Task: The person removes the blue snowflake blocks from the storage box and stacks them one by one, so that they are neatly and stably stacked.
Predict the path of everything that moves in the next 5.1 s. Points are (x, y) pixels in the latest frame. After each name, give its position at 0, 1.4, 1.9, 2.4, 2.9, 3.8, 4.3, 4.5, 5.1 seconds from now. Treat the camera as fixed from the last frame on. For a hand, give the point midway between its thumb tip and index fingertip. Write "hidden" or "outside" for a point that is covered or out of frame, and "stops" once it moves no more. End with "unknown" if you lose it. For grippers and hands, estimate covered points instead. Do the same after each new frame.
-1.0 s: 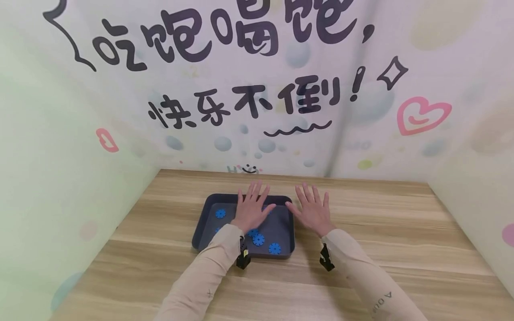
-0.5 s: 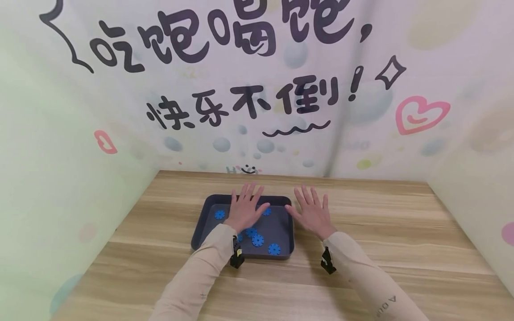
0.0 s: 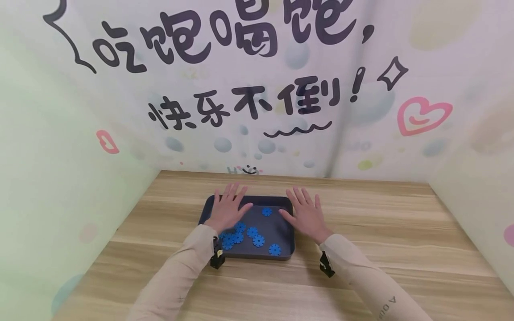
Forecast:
blue snowflake block: (267, 211) (267, 211) (266, 213) (265, 214) (264, 218) (264, 221) (264, 221) (263, 219) (276, 213)
left hand: (248, 195) (204, 204) stops
right hand: (282, 200) (263, 209) (264, 210) (264, 213) (263, 217) (263, 221) (262, 221) (262, 219) (274, 214)

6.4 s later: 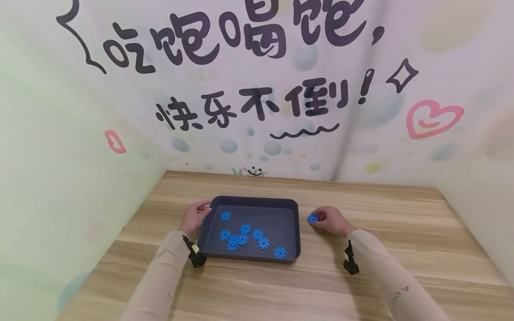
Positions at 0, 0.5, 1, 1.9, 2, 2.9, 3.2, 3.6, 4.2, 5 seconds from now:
blue snowflake block: (263, 243) (263, 243) (263, 243) (263, 243) (263, 243) (263, 244) (264, 243) (264, 242) (266, 235) (290, 220)
right hand: (310, 219) (310, 219) (306, 212) (263, 236) (262, 237) (261, 244) (261, 242) (262, 241) (265, 235) (289, 221)

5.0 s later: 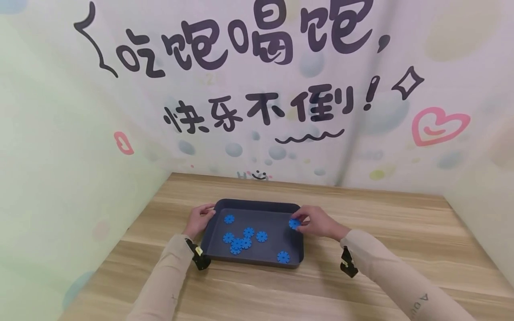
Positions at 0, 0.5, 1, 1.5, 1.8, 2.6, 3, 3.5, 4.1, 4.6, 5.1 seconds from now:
blue snowflake block: (294, 224) (309, 220) (315, 222) stops
right hand: (293, 224) (308, 221) (315, 222) (314, 224) (315, 224) (316, 222) (303, 219) (277, 231) (263, 234) stops

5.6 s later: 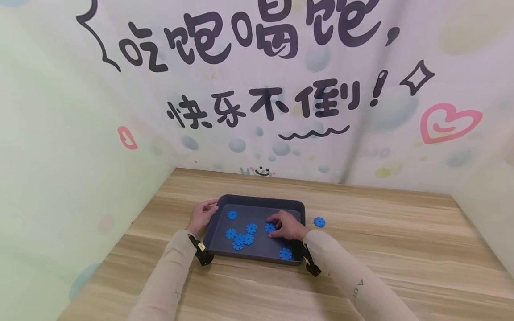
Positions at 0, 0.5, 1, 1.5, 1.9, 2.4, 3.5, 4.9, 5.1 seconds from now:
blue snowflake block: (270, 228) (270, 229) (269, 227) (271, 225) (291, 219) (311, 214) (320, 219) hidden hidden
right hand: (267, 228) (269, 228) (268, 226) (271, 224) (290, 220) (310, 214) (319, 220) (293, 208) (278, 204)

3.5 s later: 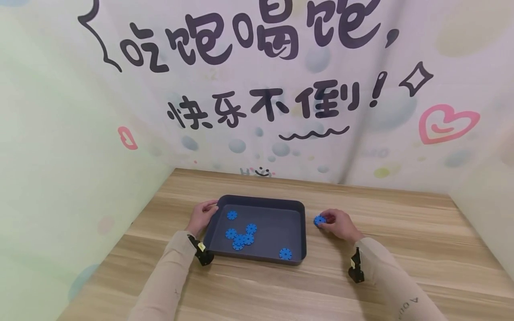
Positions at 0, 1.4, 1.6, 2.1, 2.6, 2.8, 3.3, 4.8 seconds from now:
right hand: (319, 220) (293, 208) (278, 204) (259, 205) (254, 217) (253, 222) (250, 228) (258, 224)

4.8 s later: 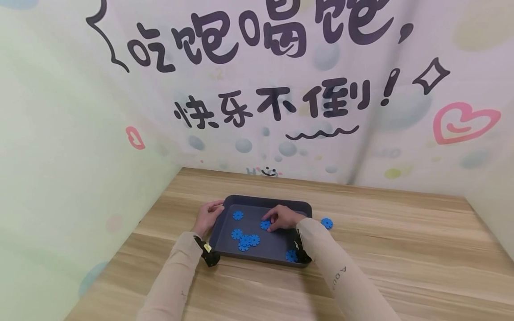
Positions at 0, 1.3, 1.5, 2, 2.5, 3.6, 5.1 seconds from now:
blue snowflake block: (266, 225) (283, 211) (291, 210) (319, 214) (327, 220) stops
right hand: (264, 225) (281, 210) (290, 210) (317, 214) (325, 220) (326, 215) (251, 201)

